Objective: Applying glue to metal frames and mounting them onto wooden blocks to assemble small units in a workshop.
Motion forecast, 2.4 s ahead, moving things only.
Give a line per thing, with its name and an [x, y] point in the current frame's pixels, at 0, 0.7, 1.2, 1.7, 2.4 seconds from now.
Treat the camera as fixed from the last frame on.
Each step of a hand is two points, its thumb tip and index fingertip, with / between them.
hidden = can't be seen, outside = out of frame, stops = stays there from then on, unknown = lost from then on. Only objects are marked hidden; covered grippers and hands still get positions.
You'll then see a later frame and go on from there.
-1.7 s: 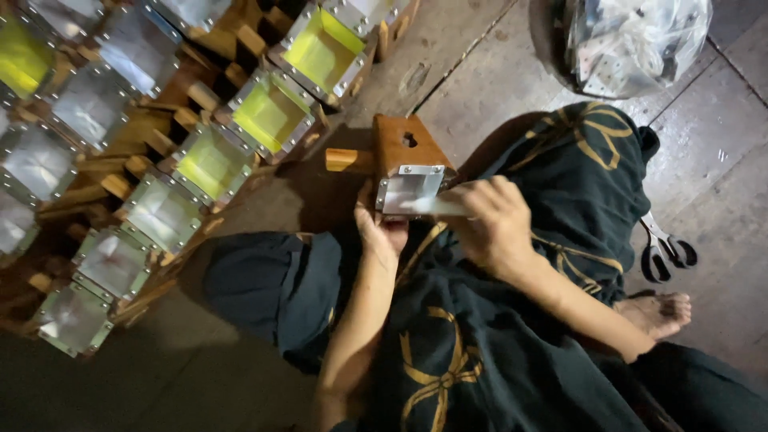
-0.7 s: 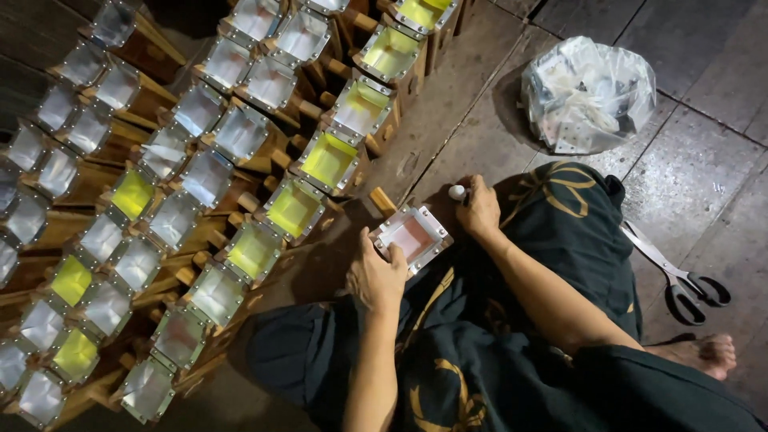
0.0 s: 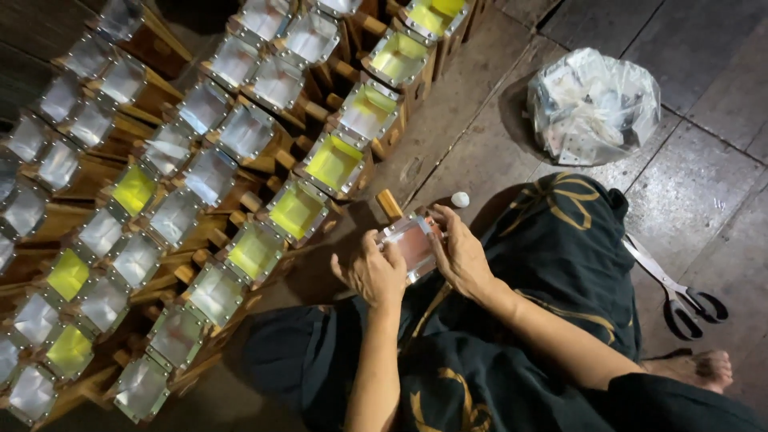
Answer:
wooden box unit with metal frame and peg: [409, 246] [410, 244] [404, 256] [409, 263] [410, 269]
left hand: [386, 248]/[376, 234] [371, 264]/[358, 252] [386, 251]/[371, 231] [393, 262]/[364, 241] [362, 265]/[357, 256]
right hand: [425, 234]/[434, 201] [426, 222]/[433, 194] [424, 249]/[428, 222] [422, 209]/[423, 211] [441, 237]/[387, 230]

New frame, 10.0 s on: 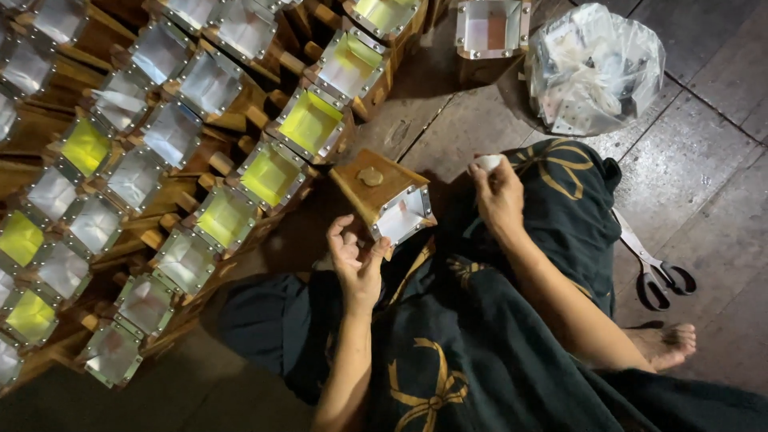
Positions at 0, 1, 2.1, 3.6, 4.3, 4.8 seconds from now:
wooden box unit with metal frame and peg: [384, 198] [386, 194] [383, 194] [397, 197] [379, 208] [379, 213]
small white glue bottle: [487, 163] [437, 256] [424, 261] [464, 239] [459, 240] [447, 238]
left hand: [388, 240]/[353, 223] [396, 239]/[361, 230] [396, 240]/[362, 233] [406, 259]/[375, 253] [416, 248]/[372, 236] [420, 252]/[371, 239]
right hand: [473, 167]/[479, 160] [437, 262]/[438, 249] [424, 262]/[421, 257] [463, 241]/[463, 231] [463, 244]/[459, 235] [454, 251]/[448, 238]

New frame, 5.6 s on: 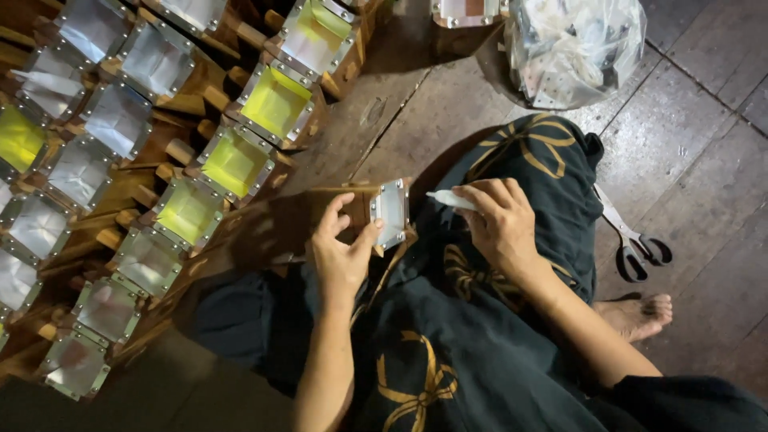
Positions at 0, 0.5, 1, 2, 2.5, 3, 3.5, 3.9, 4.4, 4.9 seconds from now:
wooden box unit with metal frame and peg: [365, 216] [374, 212] [375, 213] [381, 212] [388, 224] [398, 216] [399, 216] [401, 216] [401, 215] [388, 208]
small white glue bottle: [454, 199] [429, 194] [422, 194] [457, 167] [414, 185] [402, 177] [397, 175] [397, 176] [397, 175] [445, 154]
left hand: [380, 224]/[350, 197] [378, 209]/[355, 190] [378, 212]/[353, 192] [361, 196]/[351, 181] [368, 199]/[364, 191] [381, 189]/[382, 192] [376, 191]/[384, 195] [377, 188]/[383, 192] [378, 189]/[384, 192] [358, 191]/[357, 182]
right hand: [462, 202]/[457, 190] [436, 195]/[430, 194] [430, 196]/[426, 194] [459, 172]/[459, 158] [416, 191]/[414, 190] [402, 180]/[409, 187] [398, 181]/[406, 188] [399, 182]/[405, 188] [399, 179]/[407, 184] [445, 157]/[446, 142]

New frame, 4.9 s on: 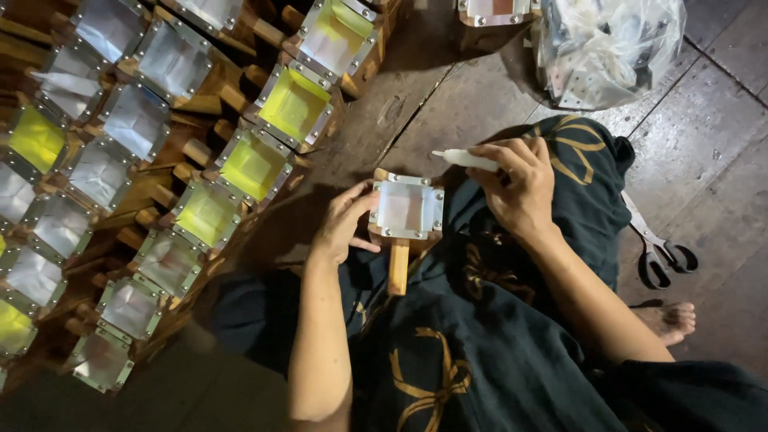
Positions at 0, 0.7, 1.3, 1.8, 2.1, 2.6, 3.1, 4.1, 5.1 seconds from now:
wooden box unit with metal frame and peg: [406, 211] [424, 176] [424, 171] [420, 171] [410, 168] [399, 173] [409, 178] [389, 194] [376, 208]
small white glue bottle: [468, 160] [457, 249] [453, 251] [450, 249] [450, 247] [476, 233] [478, 230] [464, 232] [479, 222]
left hand: [375, 195]/[374, 183] [407, 225]/[374, 182] [412, 232]/[374, 187] [415, 233]/[379, 192] [412, 225]/[375, 191] [413, 232]/[370, 197] [428, 240]/[394, 209] [425, 232]/[379, 199] [422, 225]/[377, 191]
right hand: [467, 163]/[469, 148] [459, 252]/[457, 243] [455, 254]/[451, 246] [453, 253]/[449, 245] [451, 250]/[446, 240] [476, 236]/[477, 226] [476, 232]/[477, 222] [465, 240]/[463, 230] [479, 229]/[486, 209]

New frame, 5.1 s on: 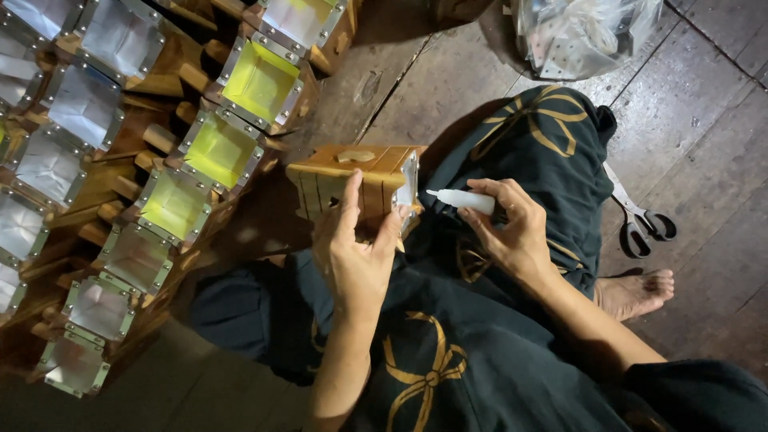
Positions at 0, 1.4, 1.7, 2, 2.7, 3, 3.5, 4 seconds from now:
wooden box unit with metal frame and peg: [356, 190] [391, 219] [391, 209] [391, 199] [392, 193] [384, 185] [376, 173] [373, 174]
small white glue bottle: [464, 200] [376, 205] [382, 202] [385, 199] [401, 186] [444, 161] [438, 197] [455, 115]
left hand: [406, 206]/[357, 172] [369, 205]/[371, 189] [366, 200]/[368, 186] [366, 194]/[364, 182] [365, 190]/[358, 184] [356, 190]/[339, 180] [354, 190]/[330, 188] [350, 185]/[321, 185]
right hand: [465, 207]/[472, 186] [377, 206]/[380, 200] [382, 202]/[389, 199] [384, 199]/[386, 199] [394, 191]/[406, 178] [446, 171]/[450, 159] [441, 216]/[449, 187] [454, 131]/[467, 106]

